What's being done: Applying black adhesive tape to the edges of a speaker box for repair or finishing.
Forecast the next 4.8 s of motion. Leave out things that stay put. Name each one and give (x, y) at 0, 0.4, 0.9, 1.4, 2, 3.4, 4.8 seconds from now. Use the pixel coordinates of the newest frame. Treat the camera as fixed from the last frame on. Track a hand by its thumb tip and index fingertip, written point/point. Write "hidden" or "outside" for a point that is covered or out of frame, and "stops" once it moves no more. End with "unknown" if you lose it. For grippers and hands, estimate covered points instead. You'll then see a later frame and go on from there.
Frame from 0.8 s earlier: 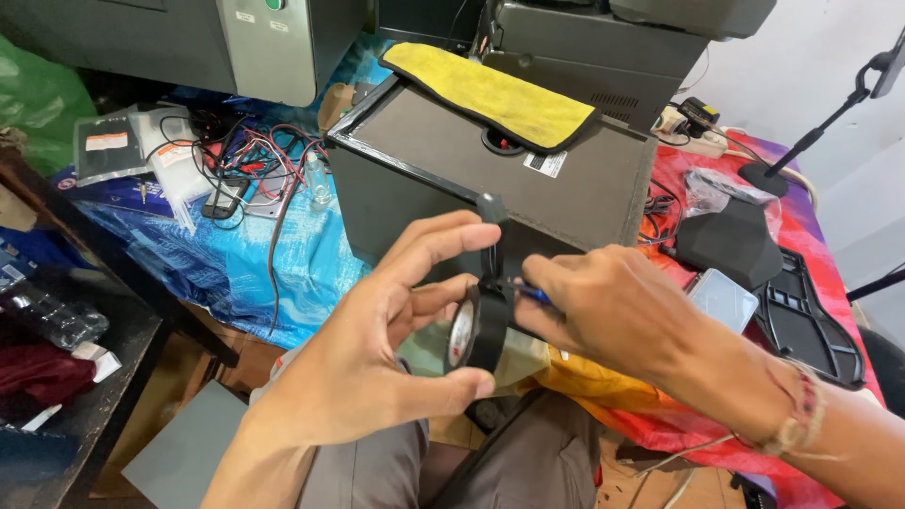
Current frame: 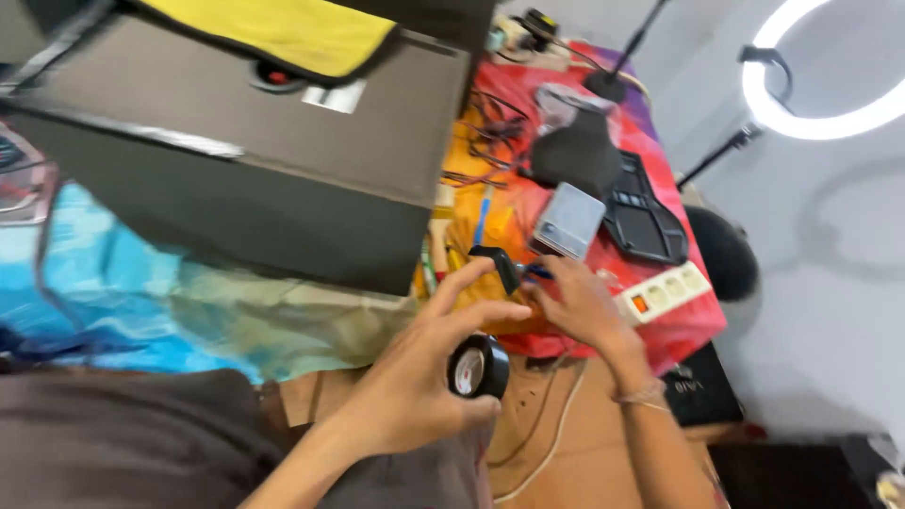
roll of black tape: (478, 368) (530, 269) (528, 258) hidden hidden hidden hidden
short strip of black tape: (496, 263) (524, 204) (530, 219) (507, 239) (445, 243) (420, 273) (409, 214)
blue-handled cutters: (533, 269) (539, 286) stops
left hand: (488, 406)/(531, 319) (542, 290)/(546, 219) (527, 280)/(516, 210) (507, 312)/(495, 242) (444, 319)/(437, 271) (392, 276)/(389, 261) (372, 203)/(350, 204)
right hand: (526, 285)/(533, 270) (547, 273)/(538, 275) (527, 285)/(525, 272) (536, 253)/(531, 252) (475, 250)/(484, 239) (461, 260)/(471, 274) (426, 227)/(453, 225)

